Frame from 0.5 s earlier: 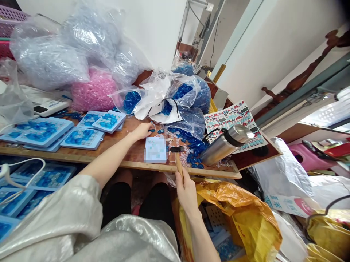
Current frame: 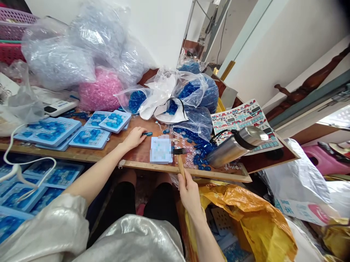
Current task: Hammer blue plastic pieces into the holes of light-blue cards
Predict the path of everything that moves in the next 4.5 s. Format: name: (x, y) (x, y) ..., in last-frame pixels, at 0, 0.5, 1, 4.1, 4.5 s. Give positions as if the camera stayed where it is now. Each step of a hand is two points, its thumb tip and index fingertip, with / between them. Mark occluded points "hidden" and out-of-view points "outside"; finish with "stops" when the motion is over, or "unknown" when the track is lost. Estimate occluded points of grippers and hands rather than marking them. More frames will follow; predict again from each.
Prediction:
wooden-handled hammer: (181, 164) (180, 156) (169, 151) (185, 160) (179, 164)
long blue plastic piece: (148, 134) (160, 146) stops
left hand: (147, 136)/(149, 133) (157, 146)/(159, 145) (157, 146)/(159, 145) (164, 159)/(164, 158) (163, 159)/(163, 159)
right hand: (181, 175)/(180, 167) (178, 166)/(178, 158) (174, 158)/(174, 153) (185, 166)/(181, 160) (182, 175)/(181, 166)

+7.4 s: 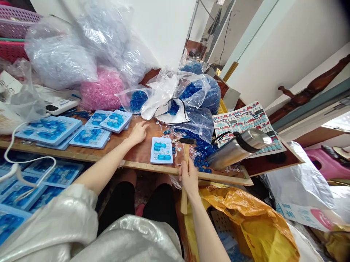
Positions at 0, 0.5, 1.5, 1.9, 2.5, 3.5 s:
light-blue card with holes: (162, 151) (162, 151) (162, 151) (162, 151) (163, 151) (134, 144)
left hand: (145, 130)/(149, 127) (156, 124)/(157, 123) (171, 142)/(171, 141) (169, 150)/(170, 150) (174, 159)/(175, 148) (135, 156)/(134, 152)

